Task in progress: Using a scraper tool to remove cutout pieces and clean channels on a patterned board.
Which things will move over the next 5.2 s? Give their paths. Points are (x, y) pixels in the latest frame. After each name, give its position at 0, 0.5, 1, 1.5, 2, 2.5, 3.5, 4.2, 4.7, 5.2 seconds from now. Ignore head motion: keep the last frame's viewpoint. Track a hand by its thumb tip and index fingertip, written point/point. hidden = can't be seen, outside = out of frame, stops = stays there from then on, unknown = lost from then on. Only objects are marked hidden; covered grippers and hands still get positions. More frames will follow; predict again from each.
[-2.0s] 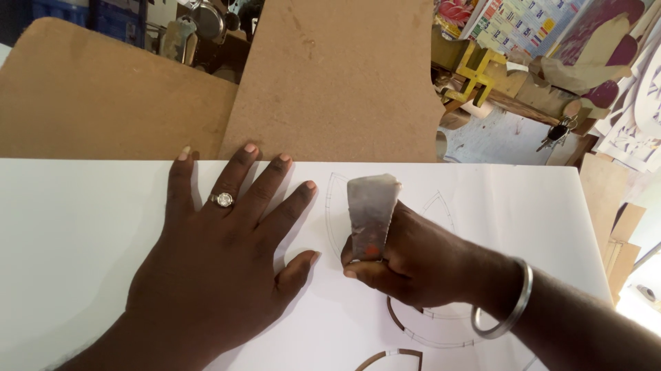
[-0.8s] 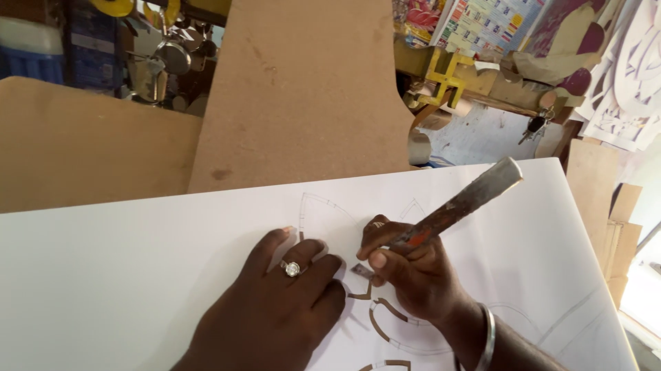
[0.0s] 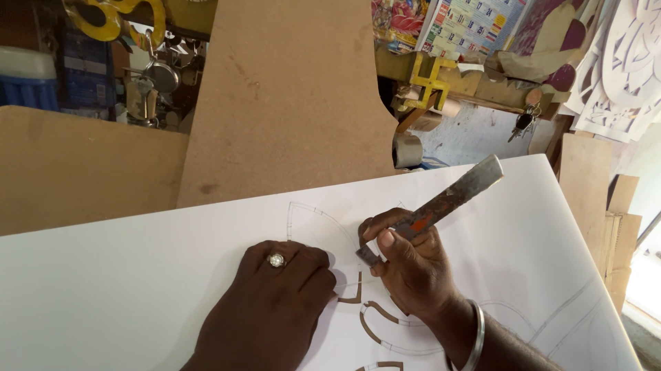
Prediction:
metal scraper blade with red mark: (434, 210) (432, 211) (430, 208) (396, 154) (387, 177) (370, 158) (391, 183) (388, 175) (376, 164) (351, 145)
thin white cutout strip: (319, 262) (338, 271) hidden hidden hidden hidden hidden hidden hidden hidden
left hand: (320, 303)/(325, 284) (323, 293)/(323, 275) (327, 324)/(320, 306) (319, 288)/(298, 235) (312, 290)/(285, 227) (307, 293)/(281, 226) (308, 287)/(279, 226) (309, 292)/(279, 230) (310, 293)/(284, 229) (315, 288)/(285, 227)
right hand: (388, 233)/(375, 237) (385, 234)/(372, 238) (381, 231)/(369, 235) (333, 191)/(331, 200) (324, 198)/(321, 215) (315, 191)/(316, 216) (331, 200)/(328, 219) (330, 203)/(332, 218) (321, 205)/(327, 217) (310, 201)/(324, 210)

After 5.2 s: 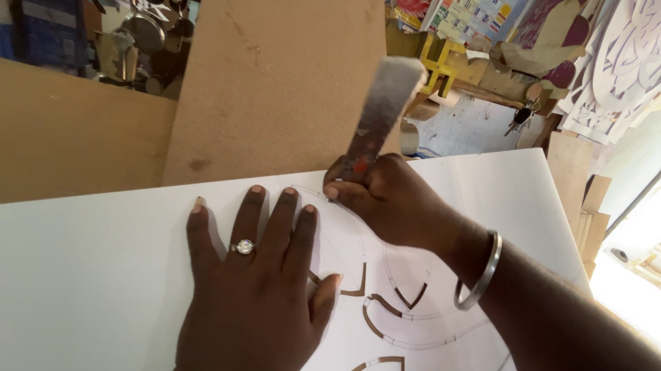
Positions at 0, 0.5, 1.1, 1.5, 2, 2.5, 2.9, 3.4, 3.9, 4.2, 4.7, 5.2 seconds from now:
metal scraper blade with red mark: (375, 127) (370, 133) (378, 141) (384, 149) (396, 161) (401, 172) (407, 181) (425, 169) (388, 136) (386, 140) (357, 126) (361, 128)
right hand: (327, 185)/(338, 196) (331, 195)/(339, 199) (339, 202)/(347, 212) (344, 207)/(360, 220) (352, 215)/(365, 228) (357, 222)/(365, 237) (359, 229)/(367, 246) (366, 210)/(366, 224) (332, 185)/(336, 194) (330, 188)/(333, 194) (322, 187)/(336, 195) (326, 193)/(334, 198)

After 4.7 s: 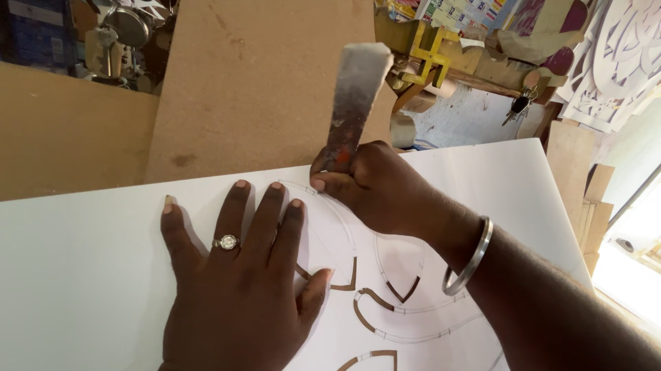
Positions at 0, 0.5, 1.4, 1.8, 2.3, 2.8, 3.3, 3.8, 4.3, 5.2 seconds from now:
metal scraper blade with red mark: (349, 118) (353, 120) (370, 138) (375, 143) (385, 152) (395, 165) (398, 174) (434, 205) (444, 219) (471, 228)
left hand: (323, 273)/(289, 207) (321, 276)/(289, 209) (320, 275)/(286, 209) (321, 277)/(286, 210) (319, 278)/(285, 210) (320, 277)/(286, 210) (323, 274)/(289, 210) (348, 256)/(347, 206) (342, 241)/(337, 224) (335, 182)/(328, 178)
right hand: (315, 181)/(329, 190) (319, 187)/(328, 192) (331, 196)/(339, 207) (335, 201)/(344, 210) (341, 208)/(351, 218) (350, 217)/(359, 232) (355, 226)/(372, 249) (367, 232)/(364, 244) (368, 235)/(361, 241) (391, 234)/(384, 235)

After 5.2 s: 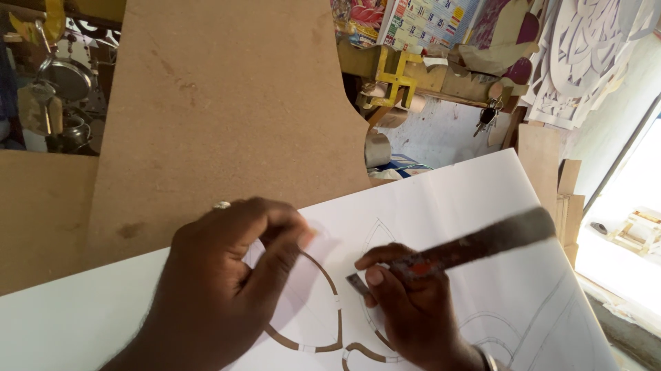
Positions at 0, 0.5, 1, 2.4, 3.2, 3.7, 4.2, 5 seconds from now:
metal scraper blade with red mark: (454, 254) (364, 173) (361, 181) (336, 172) (354, 180) (360, 188) (371, 201) (381, 213)
left hand: (295, 232)/(289, 227) (262, 226)/(247, 202) (272, 232)/(246, 186) (269, 233)/(239, 183) (270, 233)/(240, 184) (266, 234)/(236, 184) (264, 236)/(234, 183) (261, 237)/(231, 184)
right hand: (372, 268)/(364, 269) (298, 232)/(303, 235) (294, 236)/(296, 241) (294, 242)/(311, 246) (307, 247)/(327, 257) (316, 254)/(338, 268) (322, 259)/(338, 277) (327, 269)/(347, 295)

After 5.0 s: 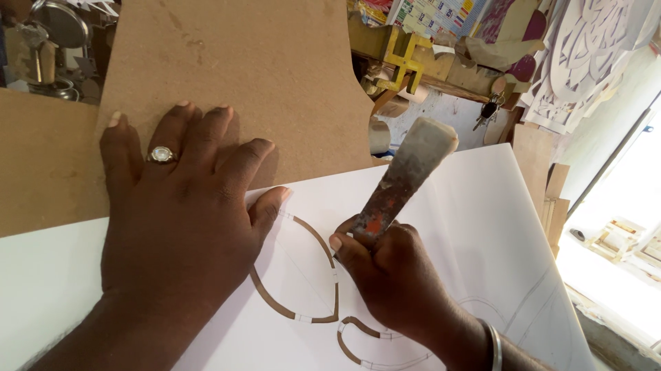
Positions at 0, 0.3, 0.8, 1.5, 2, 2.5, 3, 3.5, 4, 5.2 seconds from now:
metal scraper blade with red mark: (396, 189) (397, 193) (401, 202) (446, 254) (446, 256) (445, 256) (440, 259) (426, 259) (422, 257) (374, 207)
white patterned stencil board: (291, 282) (291, 282) (291, 282) (291, 282) (291, 282) (291, 282) (291, 282) (294, 284) (275, 311) (245, 361)
left hand: (278, 201)/(253, 144) (279, 202)/(253, 144) (277, 201)/(251, 144) (331, 295)/(334, 244) (333, 290)/(332, 269) (330, 286)/(324, 244) (262, 301)/(251, 247) (165, 283)/(128, 216) (193, 297)/(156, 228) (186, 309)/(150, 236)
right hand: (338, 240)/(355, 267) (339, 242)/(356, 273) (341, 250)/(350, 271) (368, 253)/(357, 253) (371, 254)/(357, 259) (372, 255)/(358, 257) (370, 258)/(361, 263) (359, 266)/(352, 270) (354, 269)/(348, 262) (296, 226)/(290, 233)

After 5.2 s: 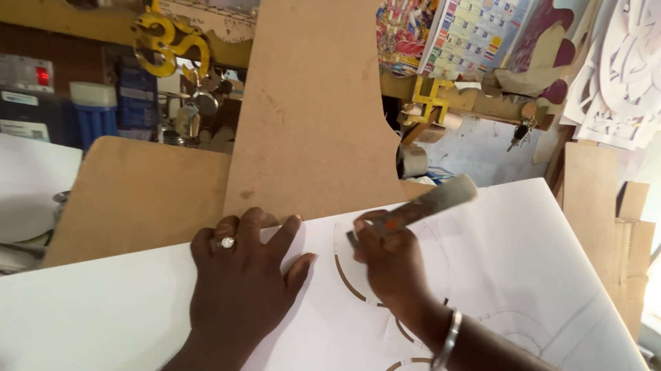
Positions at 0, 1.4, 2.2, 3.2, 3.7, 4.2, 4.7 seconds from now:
metal scraper blade with red mark: (413, 211) (383, 188) (376, 196) (382, 182) (376, 188) (369, 192) (388, 179)
left hand: (307, 258)/(289, 221) (303, 265)/(295, 221) (301, 266)/(294, 219) (302, 263)/(290, 222) (301, 263)/(290, 220) (301, 262)/(290, 220) (309, 272)/(300, 226)
right hand: (362, 224)/(358, 230) (339, 217)/(342, 234) (338, 228)/(342, 243) (339, 210)/(339, 229) (336, 217)/(340, 239) (334, 228)/(340, 248) (348, 209)/(351, 222)

